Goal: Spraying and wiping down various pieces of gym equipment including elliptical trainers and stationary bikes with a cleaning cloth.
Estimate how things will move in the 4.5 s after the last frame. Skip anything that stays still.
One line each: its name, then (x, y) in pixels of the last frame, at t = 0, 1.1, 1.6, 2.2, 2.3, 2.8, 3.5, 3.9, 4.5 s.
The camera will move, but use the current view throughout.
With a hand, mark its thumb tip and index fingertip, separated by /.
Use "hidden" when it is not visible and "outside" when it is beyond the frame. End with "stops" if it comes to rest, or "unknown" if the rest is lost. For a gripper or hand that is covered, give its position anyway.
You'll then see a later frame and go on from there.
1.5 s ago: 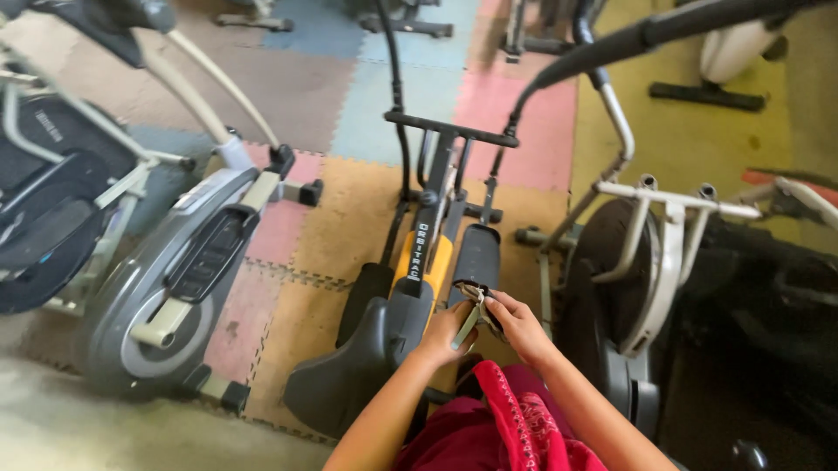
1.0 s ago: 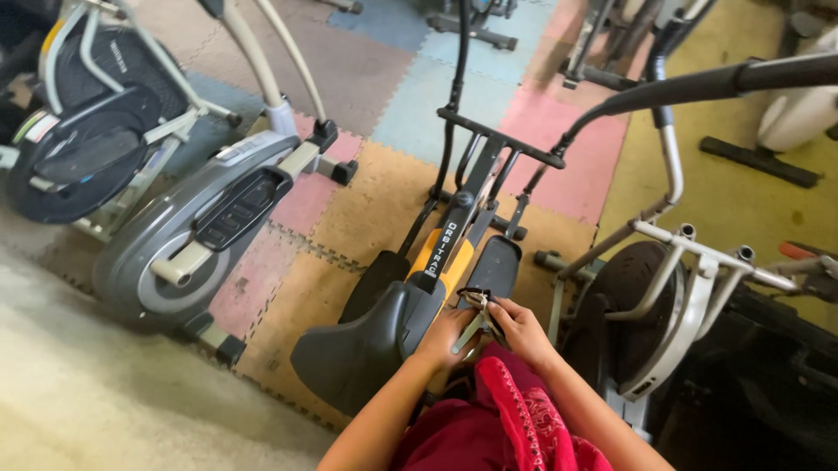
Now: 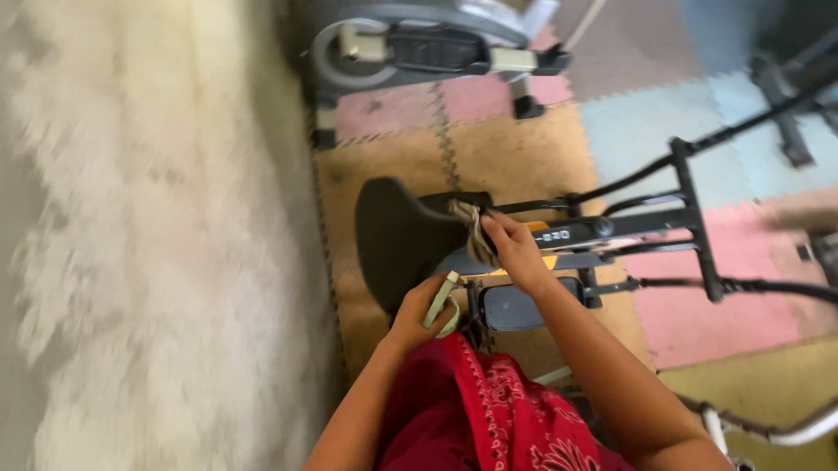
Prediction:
pale green spray bottle: (444, 306) (347, 315) (316, 233) (335, 205) (336, 207) (353, 202) (366, 201) (362, 200) (351, 210)
dark striped cleaning cloth: (474, 232) (410, 265) (374, 182) (390, 234) (393, 234) (452, 206) (448, 214) (465, 211) (392, 219)
left hand: (452, 306)/(452, 274) (354, 309)/(349, 285) (324, 229)/(327, 208) (346, 212)/(348, 187) (349, 214)/(350, 187) (361, 221)/(361, 174) (366, 226)/(370, 177) stops
right hand: (484, 223)/(477, 221) (416, 300)/(395, 280) (353, 216)/(346, 185) (372, 261)/(389, 233) (378, 251)/(400, 232) (431, 193)/(445, 198) (428, 214)/(452, 206) (437, 199)/(458, 207) (372, 243)/(394, 215)

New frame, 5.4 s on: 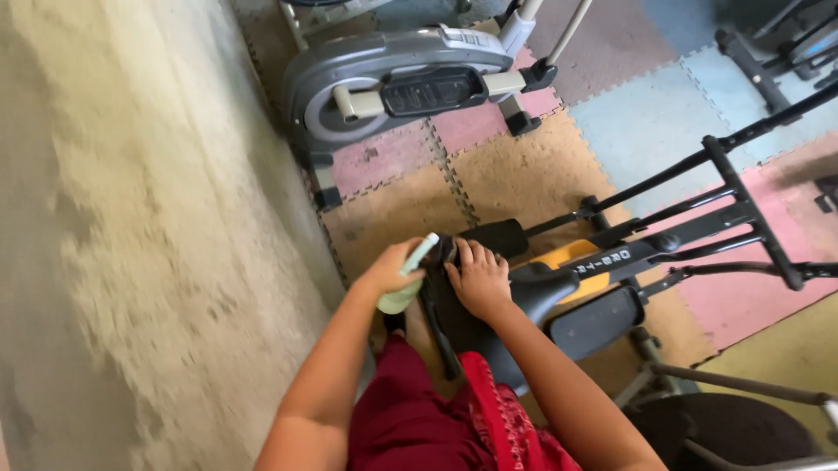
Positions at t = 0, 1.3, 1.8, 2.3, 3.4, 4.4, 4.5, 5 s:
pale green spray bottle: (406, 281) (395, 231) (396, 224) (387, 166) (340, 74) (371, 50) stops
dark striped cleaning cloth: (452, 253) (412, 203) (419, 203) (437, 157) (415, 111) (467, 82) (456, 89) (446, 93)
left hand: (423, 273)/(427, 244) (397, 241)/(411, 219) (403, 233)/(408, 211) (395, 170)/(407, 152) (347, 76)/(348, 60) (374, 51)/(371, 44) stops
right hand: (447, 268)/(463, 237) (408, 210)/(424, 195) (417, 200)/(429, 193) (447, 146)/(440, 150) (418, 104)/(425, 109) (456, 96)/(458, 90) (442, 102)/(448, 98) (450, 103)/(448, 96)

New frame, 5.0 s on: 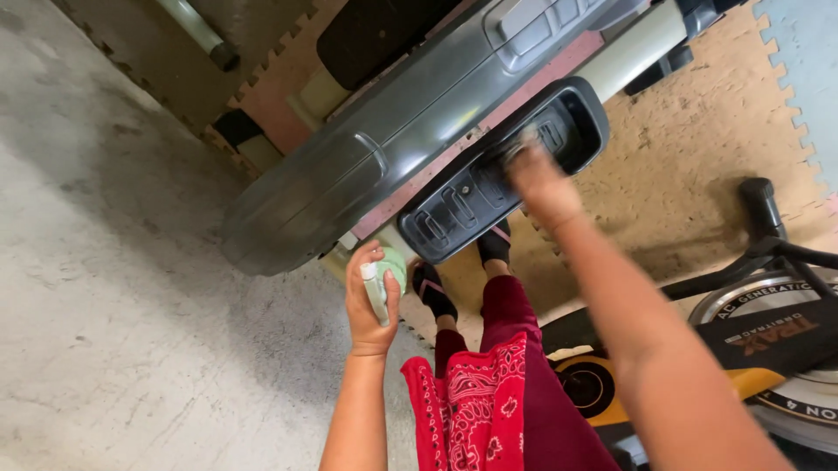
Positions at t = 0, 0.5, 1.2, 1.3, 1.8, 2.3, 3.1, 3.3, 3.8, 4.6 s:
pale green spray bottle: (384, 279) (391, 310) (340, 384) (329, 387) (236, 368) (274, 181) (311, 98) (317, 91) (316, 140) (233, 388)
dark striped cleaning cloth: (516, 149) (517, 174) (329, 346) (320, 352) (278, 201) outside outside outside (418, 117) (224, 239)
left hand: (390, 273)/(378, 255) (404, 301)/(388, 281) (349, 379)/(337, 357) (340, 383)/(325, 360) (238, 356)/(218, 342) (279, 177)/(249, 153) (320, 103)/(298, 66) (323, 97)/(301, 57) (324, 144)/(298, 107) (236, 376)/(217, 363)
right hand: (529, 177)/(521, 156) (507, 209)/(512, 201) (337, 370)/(332, 334) (326, 373)/(321, 340) (286, 240)/(249, 202) (468, 21)/outside outside outside (448, 177)/(408, 137) (252, 286)/(215, 254)

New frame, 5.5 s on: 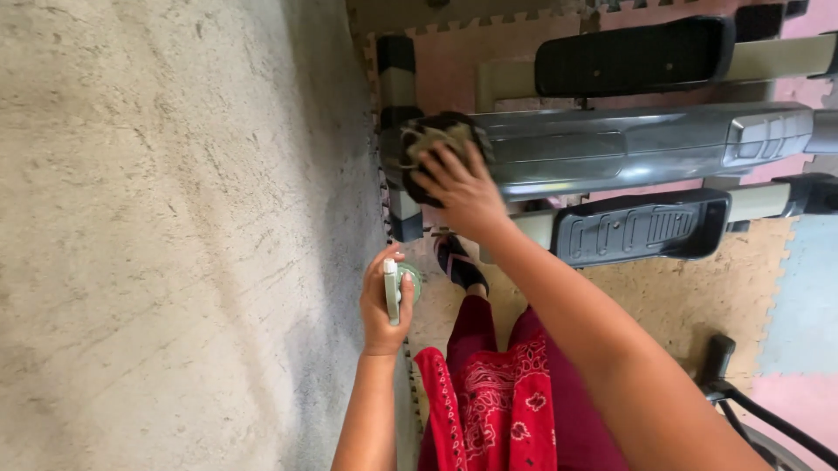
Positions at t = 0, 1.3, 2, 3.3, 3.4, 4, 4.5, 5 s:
pale green spray bottle: (399, 287) (521, 174) (499, 217) (544, 331) (578, 331) outside outside outside
dark striped cleaning cloth: (443, 152) (580, 137) (616, 171) (586, 288) (628, 288) outside outside outside
left hand: (406, 274)/(401, 258) (526, 167)/(509, 148) (511, 212)/(499, 186) (557, 345)/(559, 299) (588, 347)/(596, 298) outside outside outside
right hand: (431, 204)/(417, 166) (568, 185)/(570, 138) (594, 167)/(612, 176) (610, 299)/(576, 273) (648, 300)/(613, 274) outside/(771, 457) outside outside

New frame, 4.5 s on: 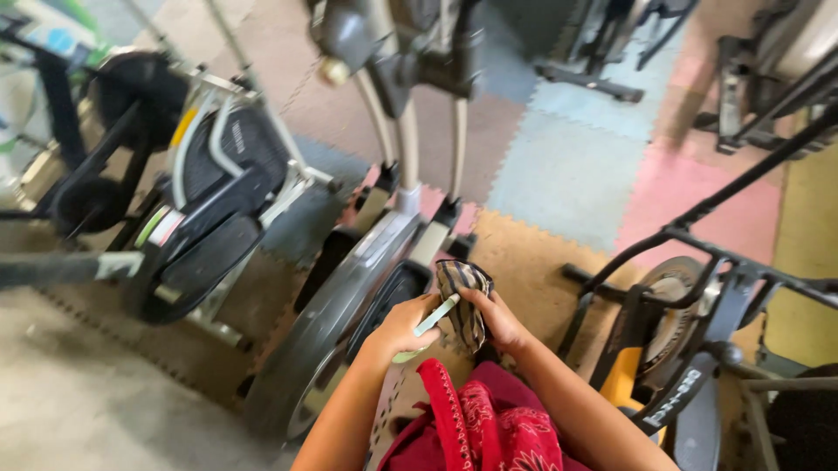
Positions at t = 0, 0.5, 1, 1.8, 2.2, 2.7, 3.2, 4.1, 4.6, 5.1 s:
pale green spray bottle: (427, 324) (529, 245) (571, 194) (582, 55) (527, 18) (500, 6) outside outside outside outside
dark striped cleaning cloth: (465, 298) (570, 239) (614, 204) (615, 40) outside outside outside (370, 42) (384, 34) outside
left hand: (438, 330)/(442, 305) (534, 253)/(544, 234) (574, 200)/(586, 189) (590, 61)/(595, 51) (534, 23)/(525, 6) (508, 1)/outside outside outside outside outside
right hand: (467, 289)/(456, 289) (579, 227)/(562, 232) (629, 195)/(616, 209) (619, 30)/(605, 39) outside/(537, 8) outside outside (362, 47)/(365, 57) (367, 25)/(369, 40) outside

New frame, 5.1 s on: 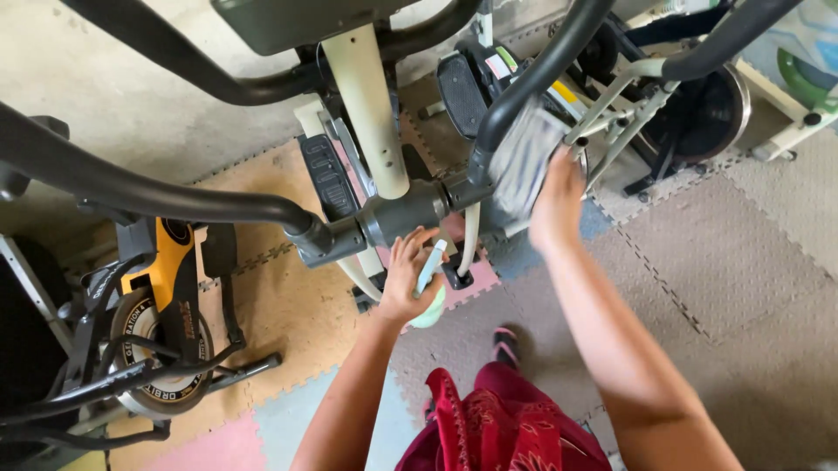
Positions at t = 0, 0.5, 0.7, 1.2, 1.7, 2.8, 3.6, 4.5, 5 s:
pale green spray bottle: (428, 285) (498, 226) (533, 222) (628, 156) (632, 159) (649, 123) (673, 83) (664, 114) (650, 166)
dark striped cleaning cloth: (526, 160) (521, 95) (550, 167) (740, 58) (666, 88) (600, 90) (568, 125) (589, 118) (649, 63)
left hand: (438, 277)/(442, 256) (504, 220)/(509, 199) (538, 213)/(543, 192) (632, 152)/(646, 117) (633, 158)/(653, 131) (649, 122)/(660, 78) (675, 82)/(680, 60) (660, 114)/(664, 87) (642, 160)/(651, 132)
right hand: (566, 154)/(541, 151) (522, 126)/(514, 111) (570, 149)/(553, 145) (768, 71)/(740, 28) (689, 50)/(643, 58) (614, 59)/(593, 77) (577, 118)/(567, 127) (595, 102)/(581, 110) (665, 57)/(641, 61)

